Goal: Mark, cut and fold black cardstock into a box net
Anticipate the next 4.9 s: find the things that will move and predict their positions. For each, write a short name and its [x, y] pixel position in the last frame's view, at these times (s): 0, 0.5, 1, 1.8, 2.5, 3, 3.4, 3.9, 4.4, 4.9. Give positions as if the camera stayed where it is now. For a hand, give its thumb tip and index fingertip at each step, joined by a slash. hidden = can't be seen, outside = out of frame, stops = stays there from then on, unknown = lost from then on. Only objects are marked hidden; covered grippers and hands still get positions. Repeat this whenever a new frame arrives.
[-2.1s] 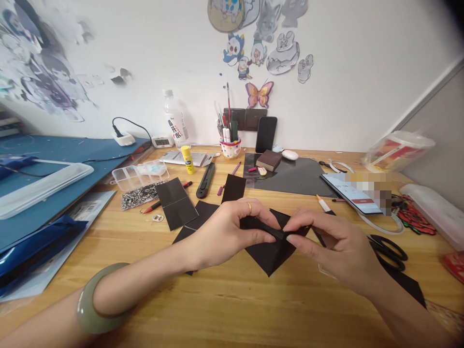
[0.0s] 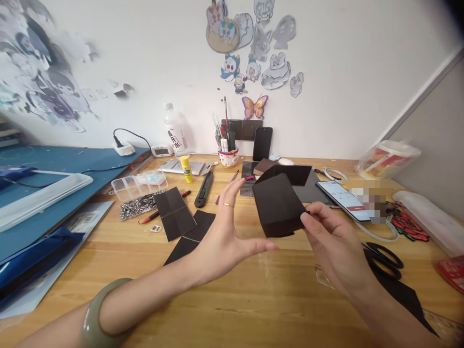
black cardstock box net: [281, 201] [266, 212] [272, 227] [269, 221] [273, 224] [275, 223] [266, 223] [261, 233] [260, 237] [257, 240]
left hand: [273, 241]/[245, 179] [270, 248]/[258, 184] [267, 255]/[257, 186] [277, 254]/[247, 191] [277, 257]/[243, 190] [269, 254]/[247, 188] [269, 251]/[248, 190] [255, 272]/[244, 208] [243, 239]/[251, 227] [241, 234]/[250, 230]
right hand: [303, 214]/[304, 216] [286, 235]/[292, 240] [275, 259]/[274, 262] [291, 248]/[290, 195] [298, 238]/[296, 194] [322, 242]/[289, 201] [276, 246]/[278, 208] [275, 238]/[276, 202] [286, 216]/[278, 216] [276, 230]/[263, 231]

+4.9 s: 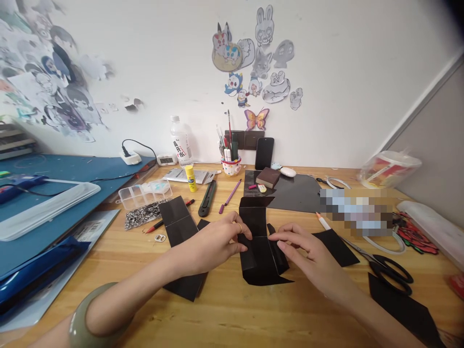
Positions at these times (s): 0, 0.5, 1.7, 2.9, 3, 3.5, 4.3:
black cardstock box net: [261, 251] [259, 252] [254, 250] [256, 250] [257, 252] [257, 261] [270, 262]
left hand: [245, 245]/[253, 242] [247, 253]/[257, 244] [255, 239]/[245, 244] [255, 256]/[255, 236] [254, 255]/[251, 238] [240, 251]/[247, 234] [261, 293]/[268, 255]
right hand: [280, 241]/[267, 242] [274, 252]/[264, 248] [268, 248]/[273, 264] [264, 240]/[262, 202] [272, 238]/[256, 222] [282, 271]/[269, 273] [279, 279]/[282, 263]

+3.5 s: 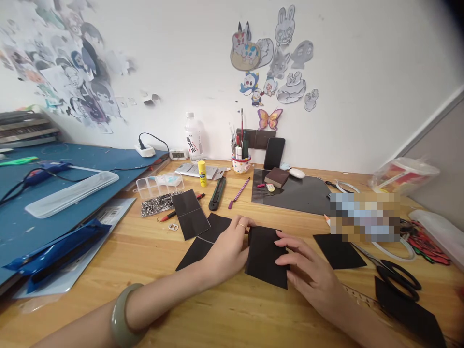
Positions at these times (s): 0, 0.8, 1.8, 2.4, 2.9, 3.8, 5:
black cardstock box net: [266, 255] [279, 257] [278, 267] [282, 261] [280, 248] [282, 265] [269, 246]
left hand: [250, 245]/[257, 229] [270, 284]/[277, 250] [284, 313]/[255, 220] [286, 307]/[263, 219] [275, 285]/[274, 226] [273, 276]/[264, 224] [262, 241]/[251, 216]
right hand: [291, 267]/[278, 266] [286, 274]/[290, 258] [293, 287]/[291, 267] unknown

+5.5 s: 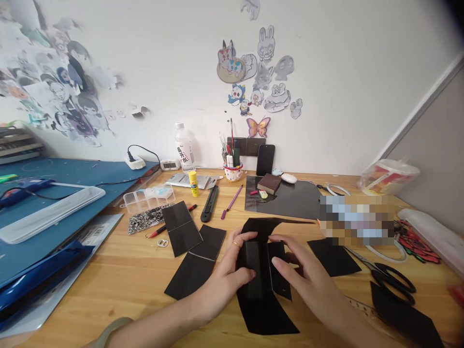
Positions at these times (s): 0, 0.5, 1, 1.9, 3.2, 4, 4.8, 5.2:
black cardstock box net: [261, 271] [263, 276] [276, 280] [273, 305] [285, 256] [282, 273] [264, 252] [265, 258]
left hand: [253, 269]/[257, 235] [265, 264]/[267, 252] [255, 253]/[260, 259] [247, 277]/[255, 278] [254, 260]/[260, 226] [260, 253]/[286, 241] [260, 258]/[261, 212] [250, 241]/[246, 225]
right hand: [274, 257]/[269, 241] [272, 266]/[272, 265] [296, 267]/[290, 273] [297, 298]/[293, 310] [309, 266]/[318, 239] [314, 281]/[304, 284] [289, 253]/[283, 260] [286, 250]/[283, 257]

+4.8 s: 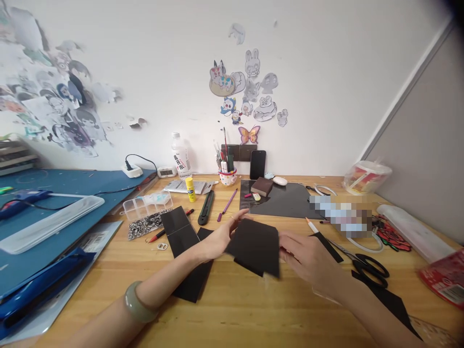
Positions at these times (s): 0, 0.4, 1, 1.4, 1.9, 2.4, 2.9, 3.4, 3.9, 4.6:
black cardstock box net: [255, 247] [256, 253] [263, 268] [259, 269] [252, 262] [250, 259] [249, 256] stops
left hand: [252, 252]/[253, 212] [242, 238]/[239, 224] [251, 242]/[260, 229] [237, 230]/[243, 225] [249, 260]/[253, 243] [251, 250]/[255, 251] [246, 248]/[249, 247] [252, 245]/[249, 242] [253, 245]/[253, 248] [254, 245]/[256, 247]
right hand: [277, 247]/[272, 253] [274, 244]/[272, 251] [275, 245]/[274, 254] [291, 269]/[287, 258] [271, 328]/[267, 279] [272, 294]/[267, 282] [267, 271]/[266, 276] [268, 283]/[265, 286] [268, 272]/[264, 272] [261, 258]/[262, 255]

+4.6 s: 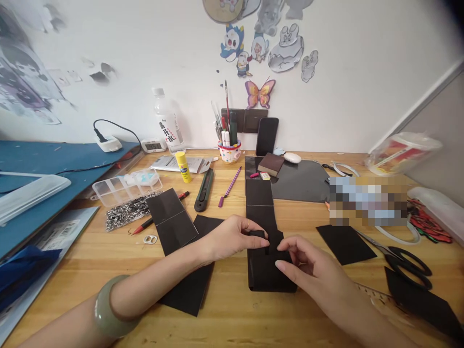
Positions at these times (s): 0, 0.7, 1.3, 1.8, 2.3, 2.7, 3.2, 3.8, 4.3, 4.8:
black cardstock box net: [268, 255] [274, 265] [292, 244] [293, 258] [293, 263] [293, 264] [297, 261] [298, 262] [300, 263] [309, 262]
left hand: [271, 244]/[271, 243] [273, 285]/[279, 246] [275, 261]/[266, 214] [293, 302]/[269, 209] [292, 306]/[282, 211] [293, 307]/[291, 235] [280, 278]/[281, 229] [284, 280]/[277, 229] [287, 281]/[279, 232] [286, 289]/[281, 233]
right hand: [280, 260]/[279, 254] [284, 263]/[284, 256] [293, 247]/[296, 254] [295, 260]/[299, 261] [288, 254]/[289, 270] [290, 255]/[285, 264] [311, 230]/[305, 229] [290, 236]/[289, 238] [343, 225]/[341, 219] [363, 242]/[352, 222]

